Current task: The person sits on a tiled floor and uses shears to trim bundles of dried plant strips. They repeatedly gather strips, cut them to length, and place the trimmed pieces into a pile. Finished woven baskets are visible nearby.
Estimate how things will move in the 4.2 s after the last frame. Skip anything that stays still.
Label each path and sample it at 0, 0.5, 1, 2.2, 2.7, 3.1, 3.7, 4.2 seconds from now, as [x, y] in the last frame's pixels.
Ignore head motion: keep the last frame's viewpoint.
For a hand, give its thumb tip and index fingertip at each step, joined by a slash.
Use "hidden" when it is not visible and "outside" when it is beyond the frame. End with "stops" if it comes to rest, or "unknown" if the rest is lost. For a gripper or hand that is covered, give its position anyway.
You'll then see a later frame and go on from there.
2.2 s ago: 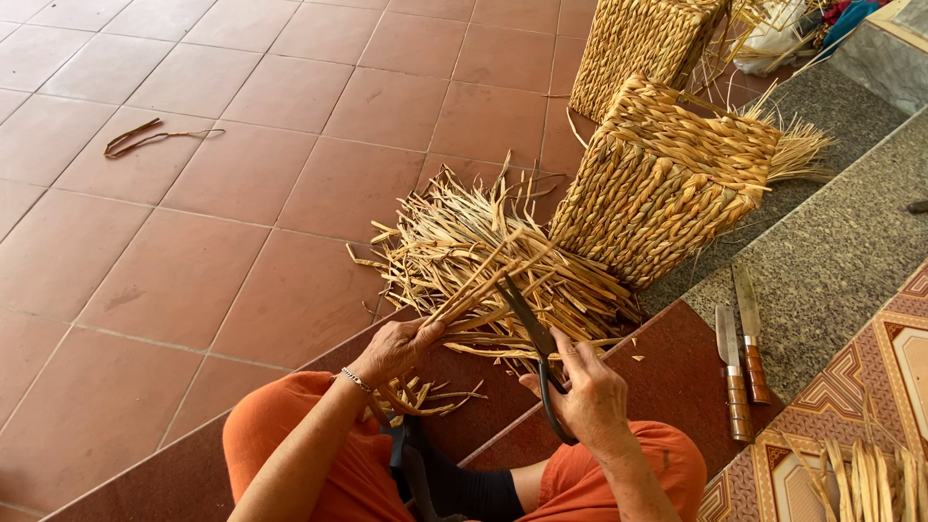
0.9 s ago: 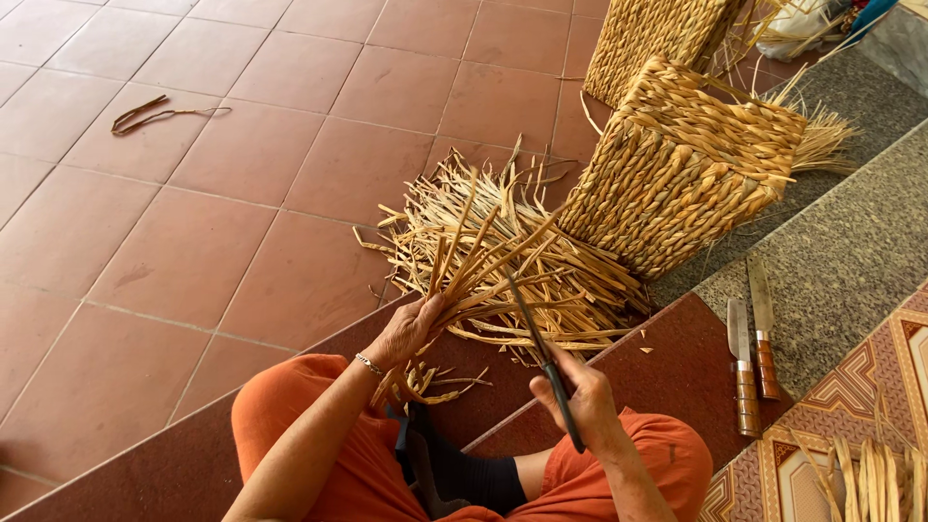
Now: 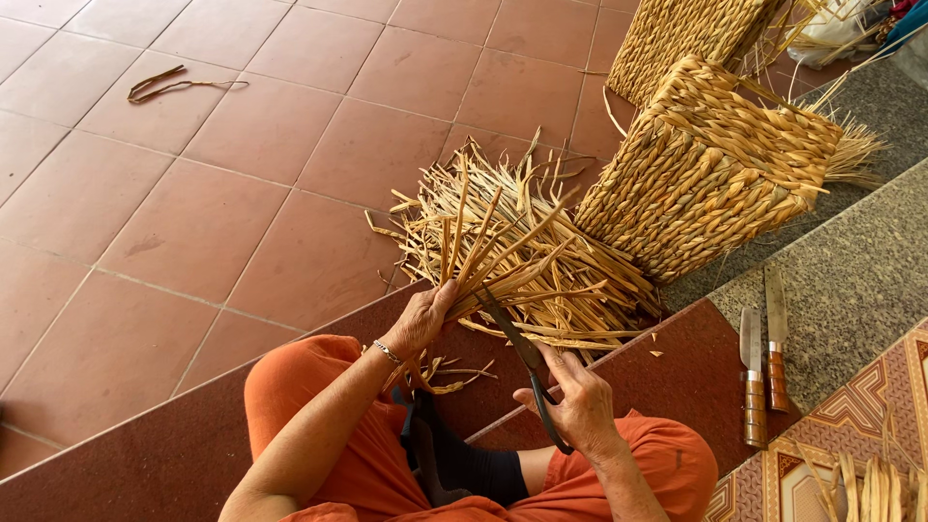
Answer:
bundle of dried plant strips: [454, 293] [452, 294] [444, 290] [434, 287] stops
right hand: [514, 393]/[540, 340] [509, 383]/[521, 344] [515, 396]/[534, 351] [501, 395]/[529, 346] [492, 388]/[519, 340] [503, 382]/[508, 345] [536, 365]/[511, 340] [548, 362]/[514, 344]

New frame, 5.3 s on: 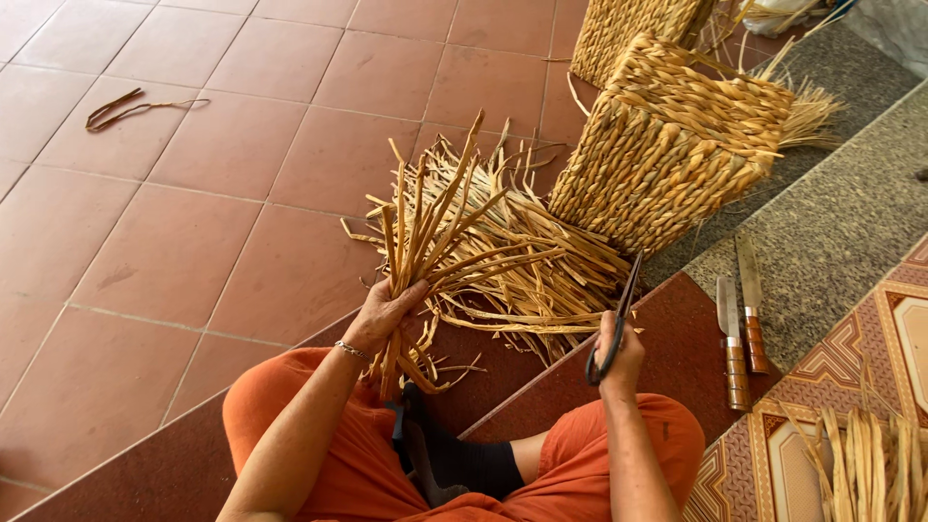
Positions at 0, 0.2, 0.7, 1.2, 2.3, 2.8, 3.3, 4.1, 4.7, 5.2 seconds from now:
black-handled metal shears: [621, 319] [614, 328] [552, 342] [616, 319] [669, 349] stops
bundle of dried plant strips: [402, 283] [404, 283] [401, 283] [403, 280] [600, 314] outside outside hidden hidden hidden
bundle of dried plant strips: hidden hidden hidden hidden hidden hidden hidden [489, 324] [546, 354] [528, 338]
left hand: [424, 283]/[426, 288] [428, 291]/[428, 292] [423, 289]/[421, 298] [430, 292]/[429, 285] [600, 348]/[596, 329] [607, 381]/[646, 323] [544, 354]/[557, 315] [525, 362]/[531, 338] [540, 378]/[545, 374] [537, 306]/[545, 307]
right hand: [608, 315]/[600, 330] [616, 332]/[600, 324] [566, 353]/[536, 336] [601, 308]/[600, 332] [512, 338]/[539, 314] outside/[909, 516] outside [672, 373]/[664, 367] [567, 323]/[555, 328] [533, 355]/[517, 350]

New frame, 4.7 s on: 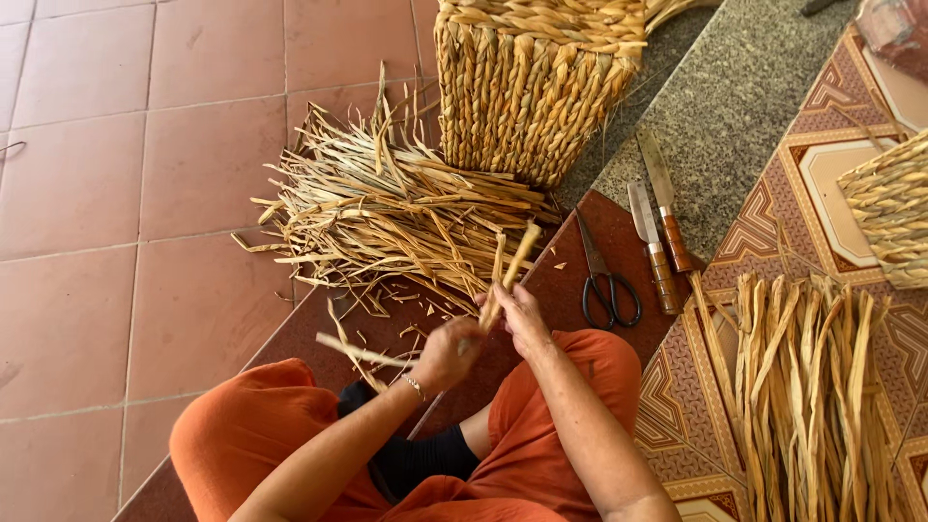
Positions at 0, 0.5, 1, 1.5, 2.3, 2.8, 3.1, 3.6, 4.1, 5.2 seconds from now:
black-handled metal shears: [599, 273] [599, 273] [599, 273] [599, 266] [453, 287] [453, 291] [464, 286] [460, 289] [463, 289] [554, 248]
bundle of dried plant strips: [486, 312] [462, 303] [426, 299] [368, 286] [406, 294] [403, 297] [401, 298] [412, 291] [414, 294] [419, 283]
left hand: [482, 342]/[486, 337] [457, 273]/[467, 269] [425, 277]/[434, 276] [371, 245]/[376, 254] [416, 258]/[418, 263] [416, 262]/[422, 265] [412, 258]/[422, 269] [416, 266]/[418, 271] [423, 267]/[428, 275] [444, 269]/[440, 270]
right hand: [493, 278]/[485, 285] [466, 325]/[451, 323] [560, 292]/[570, 278] [597, 287]/[620, 260] [468, 299]/[446, 286] [460, 305]/[445, 303] [468, 299]/[452, 299] [462, 310]/[453, 284] [465, 299]/[458, 299] [568, 262]/[534, 252]

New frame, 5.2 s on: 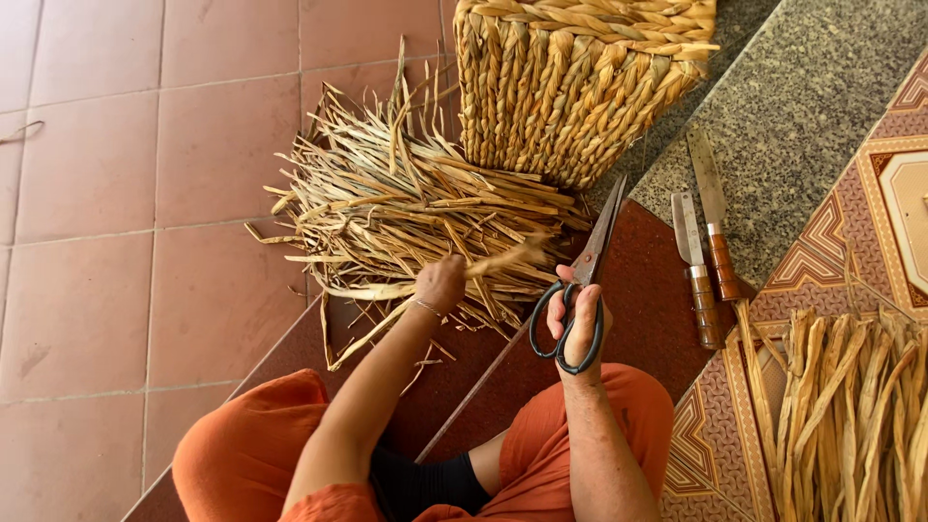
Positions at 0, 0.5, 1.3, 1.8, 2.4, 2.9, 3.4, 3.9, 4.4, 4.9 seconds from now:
black-handled metal shears: [583, 276] [513, 282] [538, 272] [533, 270] [497, 288] [571, 267] [601, 274] [584, 276] [498, 300] [500, 298]
bundle of dried plant strips: [435, 283] [421, 279] [461, 317] [467, 331] [459, 300] [177, 308] [422, 309] [436, 289] [421, 277] [426, 279]
left hand: [461, 272]/[457, 273] [448, 287]/[443, 284] [483, 329]/[473, 322] [483, 347]/[473, 340] [482, 297]/[479, 290] [162, 265]/[159, 256] [469, 306]/[483, 294] [485, 270]/[481, 270] [455, 256]/[457, 258] [457, 258]/[461, 272]
right hand: [598, 287]/[559, 270] [518, 298]/[502, 272] [504, 296]/[519, 274] [499, 292]/[513, 291] [475, 319]/[490, 274] [537, 285]/[557, 260] [560, 288]/[581, 265] [555, 294]/[567, 272] [495, 320]/[489, 289] [500, 309]/[488, 307]

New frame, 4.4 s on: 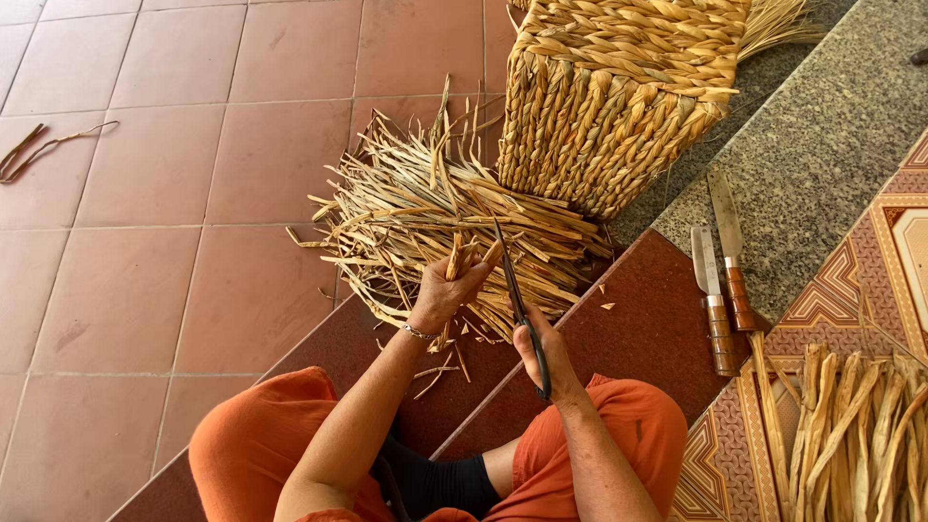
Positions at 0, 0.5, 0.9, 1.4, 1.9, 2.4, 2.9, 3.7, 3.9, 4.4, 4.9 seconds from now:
black-handled metal shears: [521, 312] [523, 310] [621, 296] [651, 307] [583, 302] [524, 312] [563, 300] [614, 301] [601, 300] [553, 309] [505, 319]
bundle of dried plant strips: [451, 283] [454, 287] [353, 250] [468, 323] [473, 286] [466, 278] [443, 284] [374, 293] [373, 306] [392, 307] [445, 291]
left hand: [484, 266]/[486, 269] [485, 270]/[487, 284] [366, 234]/[348, 227] [507, 314]/[526, 300] [508, 274]/[511, 272] [499, 267]/[500, 273] [471, 257]/[477, 269] [394, 297]/[387, 302] [386, 308]/[384, 300] [422, 294]/[415, 300] [476, 280]/[474, 279]
right hand: [518, 328]/[512, 302] [523, 319]/[510, 319] [639, 305]/[598, 290] [670, 320]/[627, 296] [588, 308]/[567, 294] [527, 325]/[516, 305] [570, 308]/[543, 302] [637, 307]/[593, 296] [621, 309]/[582, 300] [558, 317]/[537, 311] [514, 329]/[495, 314]

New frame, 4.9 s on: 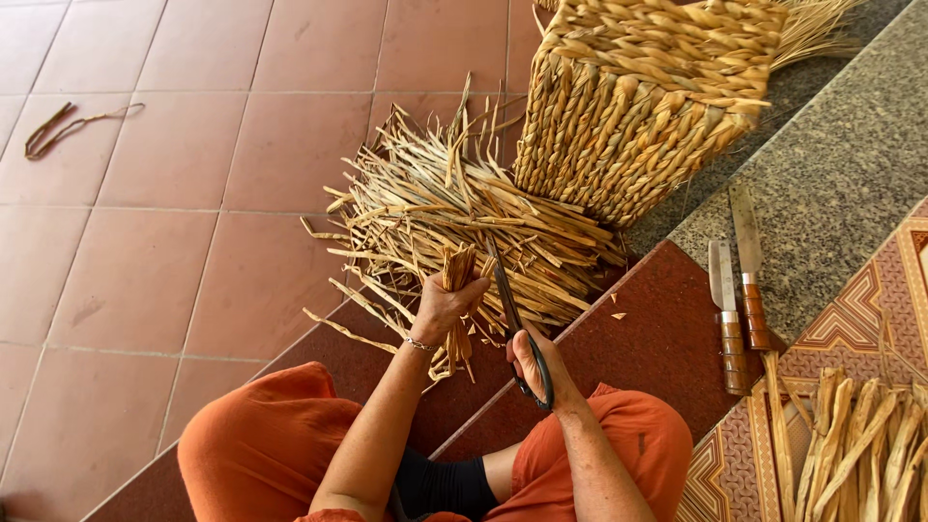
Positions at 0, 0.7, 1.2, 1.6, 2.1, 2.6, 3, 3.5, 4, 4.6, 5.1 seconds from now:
black-handled metal shears: [513, 322] [510, 318] [638, 314] [647, 318] [586, 305] [550, 304] stops
bundle of dried plant strips: [454, 290] [462, 289] [476, 292] [482, 308] [468, 286] [459, 309] [464, 309] [459, 312] [455, 316] [459, 321] [458, 325]
left hand: [486, 280]/[484, 280] [490, 279]/[490, 283] [502, 291]/[493, 280] [514, 297]/[527, 285] [500, 269]/[497, 285] [490, 300]/[488, 307] [494, 299]/[493, 306] [488, 303]/[487, 310] [481, 307]/[481, 313] [489, 318]/[488, 320] [485, 320]/[485, 321]
right hand: [522, 333]/[503, 316] [514, 330]/[503, 330] [660, 324]/[619, 299] [673, 333]/[627, 304] [592, 313]/[572, 293] [554, 317]/[541, 292] [549, 317]/[529, 310] [557, 319]/[527, 305] [553, 322]/[537, 288] [557, 317]/[532, 303] [557, 321]/[528, 324]

